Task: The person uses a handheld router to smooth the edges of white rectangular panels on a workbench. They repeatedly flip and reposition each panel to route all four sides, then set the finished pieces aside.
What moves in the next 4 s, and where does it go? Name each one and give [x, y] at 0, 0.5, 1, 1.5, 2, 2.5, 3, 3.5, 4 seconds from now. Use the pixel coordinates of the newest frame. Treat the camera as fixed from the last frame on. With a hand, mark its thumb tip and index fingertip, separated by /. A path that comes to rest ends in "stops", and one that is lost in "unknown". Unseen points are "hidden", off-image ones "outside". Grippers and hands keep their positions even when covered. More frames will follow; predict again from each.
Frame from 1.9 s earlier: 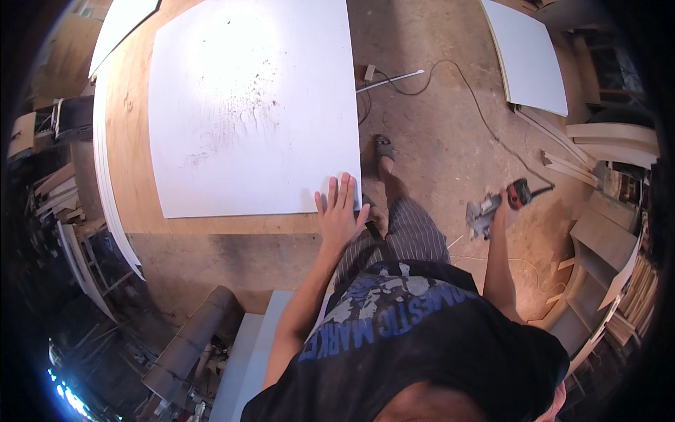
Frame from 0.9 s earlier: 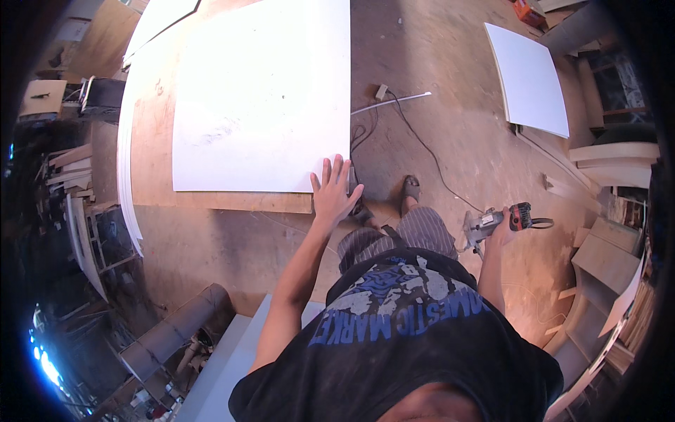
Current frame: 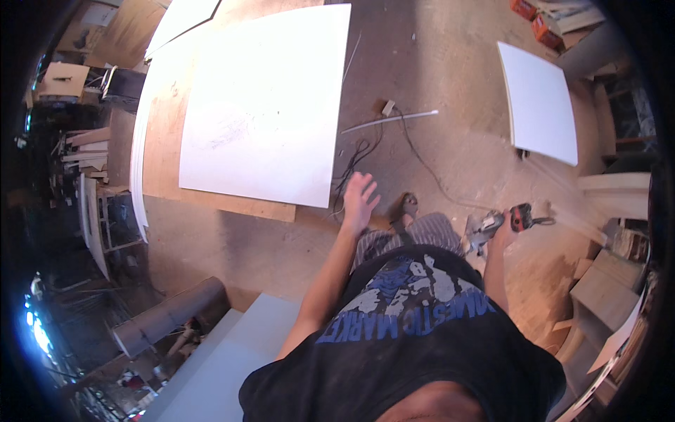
corded handheld router: [501, 223] [512, 223] [499, 217] [499, 219] [500, 215] [493, 217] [496, 216] [473, 195] [440, 185]
white rectangular panel: [264, 111] [264, 135] [252, 186] [274, 177] [257, 112] [274, 104] [286, 99] [304, 105] [304, 105]
left hand: [354, 179]/[356, 173] [304, 215]/[314, 204] [259, 282]/[257, 296] [253, 289]/[242, 296] [205, 162]/[208, 161] [373, 172]/[363, 139] [384, 169]/[379, 147] [377, 127]/[366, 110] [377, 120]/[361, 101]
right hand: [507, 210]/[511, 212] [514, 212]/[516, 213] [504, 202]/[505, 202] [501, 205]/[507, 207] [503, 204]/[509, 205] [490, 206]/[499, 205] [491, 208]/[503, 206] [456, 194]/[472, 179] [420, 186]/[435, 170]

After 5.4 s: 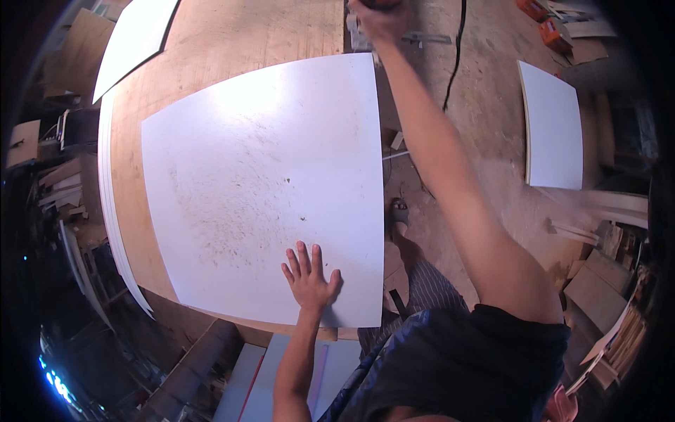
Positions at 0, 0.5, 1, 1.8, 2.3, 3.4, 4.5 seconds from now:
corded handheld router: [376, 15] [527, 97] [592, 338] outside outside outside outside
white rectangular panel: [269, 190] [269, 190] [269, 190] [269, 190] [269, 190] [281, 180] [640, 238]
left hand: [336, 269]/[314, 245] [344, 246]/[332, 240] [546, 197]/[527, 149] [323, 298]/[327, 295] [384, 334]/[384, 334] [276, 312]/[280, 302] [513, 268]/[533, 255]
right hand: [353, 4]/outside [470, 70]/[482, 65] [493, 175]/[505, 150] outside outside [414, 126]/[402, 137] unknown

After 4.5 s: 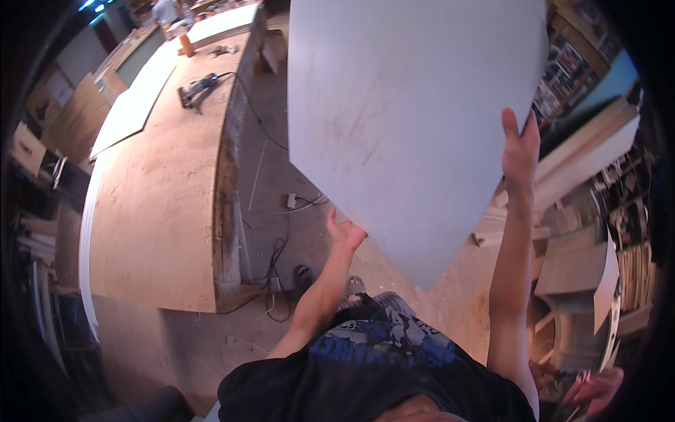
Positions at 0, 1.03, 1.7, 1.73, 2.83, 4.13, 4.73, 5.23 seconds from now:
white rectangular panel: [411, 105] [396, 233] [369, 174] [375, 170] [432, 149] [424, 122] stops
left hand: [335, 208]/[361, 201] [355, 254]/[366, 264] [357, 250]/[363, 272] [358, 252]/[364, 276] [390, 136]/[384, 148] [376, 179]/[373, 184] [332, 249]/[332, 251] [284, 174]/[276, 176]
right hand: [508, 105]/[504, 103] [401, 232]/[412, 233] [387, 131]/[400, 132] [394, 121]/[407, 122] [479, 200]/[474, 204] [384, 174]/[369, 183] [402, 186]/[406, 188] [272, 75]/[263, 114]

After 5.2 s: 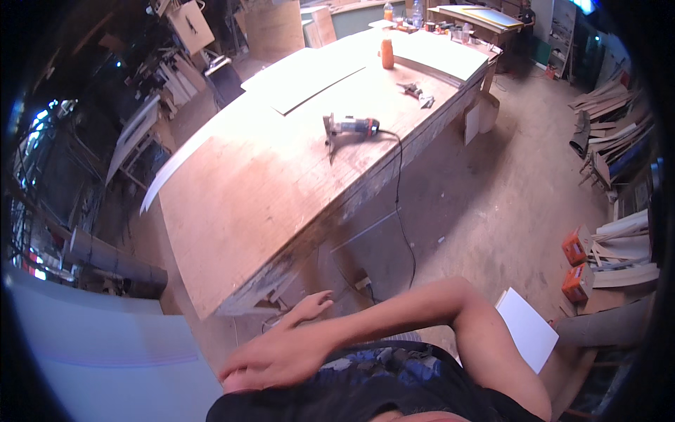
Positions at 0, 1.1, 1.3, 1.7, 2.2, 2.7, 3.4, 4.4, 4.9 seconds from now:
white rectangular panel: [308, 78] [308, 78] [297, 78] [301, 85] [288, 80] [289, 94] [290, 98] [248, 165] [272, 177]
left hand: [331, 303]/[330, 292] [284, 126]/[285, 130] [282, 111]/[279, 117] [285, 105]/[285, 113] [275, 103]/[274, 104] [271, 114]/[281, 118] [253, 114]/[258, 111] [245, 220]/[240, 215] [270, 256]/[271, 248]
right hand: [239, 385]/[229, 378] [385, 210]/[388, 212] [409, 243]/[409, 248] [372, 197]/[373, 202] [307, 90]/[311, 107] [317, 97]/[318, 99] [317, 89]/[321, 91] [309, 149]/[303, 155] [360, 143]/[360, 149]

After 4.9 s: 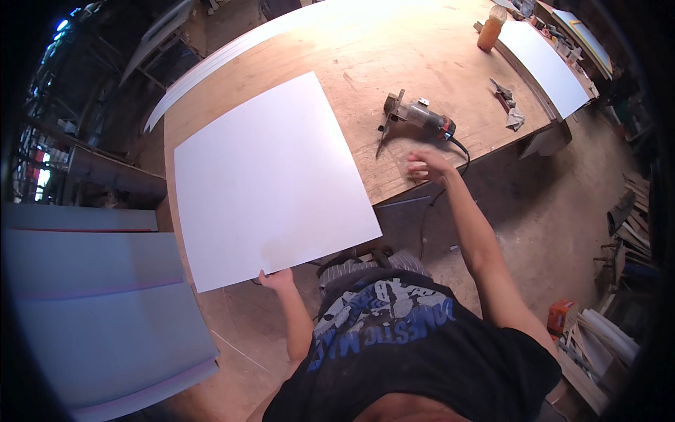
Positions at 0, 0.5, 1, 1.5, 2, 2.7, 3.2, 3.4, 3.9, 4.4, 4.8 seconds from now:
corded handheld router: [421, 116] [423, 119] [488, 192] [366, 378] [267, 405] [181, 398] [136, 377] [142, 383] [148, 386] [132, 364] [145, 341]
left hand: [261, 266]/[264, 252] [264, 268]/[271, 266] [216, 273]/[207, 274] [220, 278]/[219, 282] [225, 269]/[226, 273] [227, 300]/[233, 302] [166, 392]/[178, 401] [174, 395]/[184, 402] [178, 396]/[187, 401] [161, 373]/[173, 375] [190, 278]/[200, 262]
right hand: [412, 150]/[409, 154] [442, 108]/[427, 109] [509, 194]/[506, 187] [397, 380]/[407, 377] [298, 414]/[307, 406] [210, 410]/[220, 408] [179, 376]/[191, 386] [182, 378]/[194, 386] [187, 379]/[198, 387] [171, 360]/[185, 369] [180, 330]/[193, 341]

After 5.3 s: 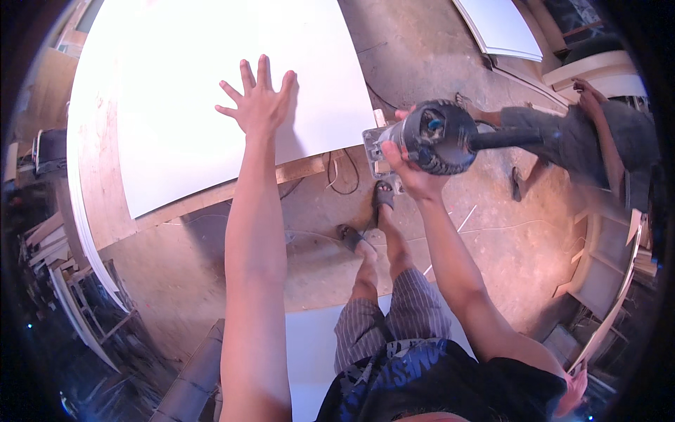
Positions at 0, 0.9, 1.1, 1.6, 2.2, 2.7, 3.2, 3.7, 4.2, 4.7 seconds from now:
corded handheld router: [424, 140] [410, 121] [403, 105] [383, 51] [357, 3] outside outside outside outside outside
left hand: [293, 75]/[261, 59] [295, 79]/[261, 61] [296, 81]/[261, 63] [297, 86]/[262, 65] [295, 99]/[263, 73] [297, 107]/[263, 80] [300, 113]/[268, 83] [301, 119]/[268, 89] [302, 119]/[270, 95] [296, 118]/[265, 94]
right hand: [381, 148]/[411, 111] [364, 131]/[387, 92] [356, 116]/[379, 79] [342, 61]/[359, 41] [325, 15]/outside outside outside outside outside outside

